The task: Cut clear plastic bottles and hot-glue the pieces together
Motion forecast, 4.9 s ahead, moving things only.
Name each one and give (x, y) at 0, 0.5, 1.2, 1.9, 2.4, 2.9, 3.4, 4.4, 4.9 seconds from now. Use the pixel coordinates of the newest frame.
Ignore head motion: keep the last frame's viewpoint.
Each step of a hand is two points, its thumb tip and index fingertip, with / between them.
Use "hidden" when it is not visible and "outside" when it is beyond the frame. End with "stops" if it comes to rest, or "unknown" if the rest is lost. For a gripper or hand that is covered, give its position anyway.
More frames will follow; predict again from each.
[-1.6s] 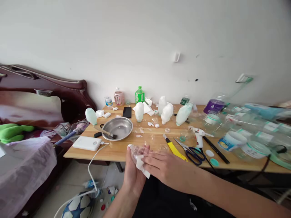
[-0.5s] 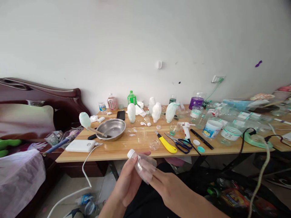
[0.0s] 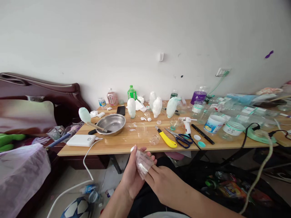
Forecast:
clear plastic bottle top: (143, 163) (151, 165) (151, 165) (152, 165) (128, 152) (124, 156) (93, 163) (78, 160) (82, 156)
white tissue: (142, 165) (151, 170) (156, 177) (155, 177) (174, 196) (182, 204) (191, 212) hidden hidden
white bottle cap: (134, 150) (141, 155) (145, 154) (145, 157) hidden hidden hidden hidden (79, 145)
left hand: (138, 147)/(145, 150) (149, 156)/(156, 158) (152, 156)/(157, 159) (152, 155)/(156, 164) (123, 142)/(129, 145) (120, 147)/(127, 147) (85, 154)/(95, 151) (70, 151)/(81, 147) (75, 147)/(86, 144)
right hand: (152, 182)/(140, 168) (155, 177)/(147, 168) (163, 178)/(151, 166) (161, 181)/(155, 171) (183, 197)/(167, 186) unknown

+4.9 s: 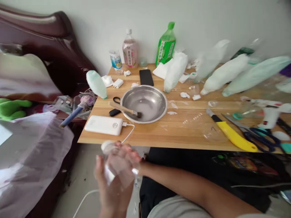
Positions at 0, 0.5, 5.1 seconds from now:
clear plastic bottle top: (120, 168) (205, 155) hidden
white bottle cap: (108, 147) (197, 130) hidden
left hand: (101, 150)/(118, 145) (192, 132)/(206, 131) unknown

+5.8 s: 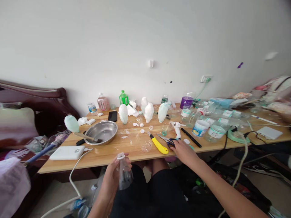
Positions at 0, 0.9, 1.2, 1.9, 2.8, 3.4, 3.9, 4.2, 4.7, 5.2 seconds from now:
clear plastic bottle top: (125, 173) (131, 173) (133, 176) (132, 169) (141, 177) (141, 178) (144, 179) (144, 177) (138, 175) (141, 180)
blue-handled scissors: (169, 142) (164, 168) (160, 165) (161, 167) (164, 164) (167, 164) (173, 163) (171, 158) (172, 154) (168, 161)
left hand: (120, 158)/(127, 155) (131, 160)/(134, 155) (136, 163)/(138, 159) (139, 165)/(138, 163) (143, 161)/(147, 169) (147, 159)/(148, 171) (153, 162)/(152, 175) (151, 159)/(152, 171) (142, 160)/(144, 162) (150, 167)/(146, 169)
right hand: (173, 147)/(174, 144) (169, 179)/(170, 164) (169, 173)/(166, 161) (171, 176)/(167, 165) (173, 174)/(171, 164) (180, 163)/(178, 162) (185, 154)/(186, 160) (188, 151)/(186, 155) (178, 159)/(183, 152) (180, 167)/(179, 156)

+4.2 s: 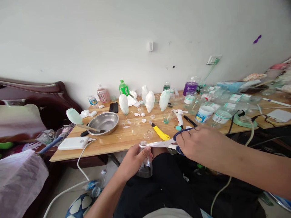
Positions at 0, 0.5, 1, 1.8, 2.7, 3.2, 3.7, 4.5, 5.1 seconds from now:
clear plastic bottle top: (144, 162) (137, 161) (140, 165) (139, 161) (139, 166) (140, 162) (135, 155) (133, 167) (133, 166)
blue-handled scissors: (170, 144) (172, 141) (168, 147) (167, 151) (165, 153) (166, 147) (164, 145) (161, 151) (161, 150)
left hand: (150, 146)/(152, 157) (141, 147)/(143, 149) (149, 153)/(146, 155) (145, 152)/(144, 152) (145, 150)/(147, 158) (147, 144)/(148, 154) (142, 141)/(140, 145) (141, 155)/(139, 152) (136, 149)/(137, 148)
right hand: (188, 136)/(186, 140) (178, 144)/(183, 138) (179, 152)/(179, 142) (174, 158)/(178, 150) (186, 154)/(181, 158) (187, 144)/(184, 150) (177, 142)/(177, 147) (174, 158)/(172, 149) (173, 156)/(171, 148)

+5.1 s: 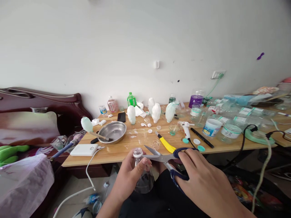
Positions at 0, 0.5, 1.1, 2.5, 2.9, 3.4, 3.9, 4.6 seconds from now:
clear plastic bottle top: (142, 173) (148, 183) (148, 174) (147, 175) (145, 171) (148, 177) (145, 180) (146, 174)
blue-handled scissors: (168, 160) (169, 168) (177, 161) (177, 161) (176, 164) (176, 159) (173, 158) (173, 158)
left hand: (145, 157)/(146, 156) (156, 164)/(158, 173) (156, 159)/(156, 163) (155, 158)/(150, 164) (151, 161)/(149, 157) (153, 162)/(154, 166) (153, 160)/(155, 171) (152, 158)/(151, 161)
right hand: (180, 167)/(179, 158) (183, 176)/(178, 164) (190, 170)/(187, 162) (203, 162)/(197, 165) (197, 160)/(190, 161) (197, 156)/(192, 158) (192, 155)/(190, 156) (195, 156)/(190, 159)

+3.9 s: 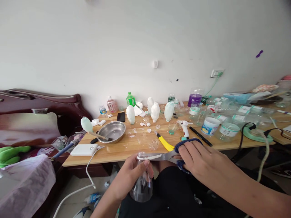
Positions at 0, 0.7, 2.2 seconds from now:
clear plastic bottle top: (142, 179) (143, 173) (140, 172)
left hand: (150, 160)/(152, 170) (149, 158)/(149, 160) (149, 154)/(148, 162)
right hand: (188, 154)/(186, 155) (191, 155)/(187, 158) (185, 158)/(180, 162)

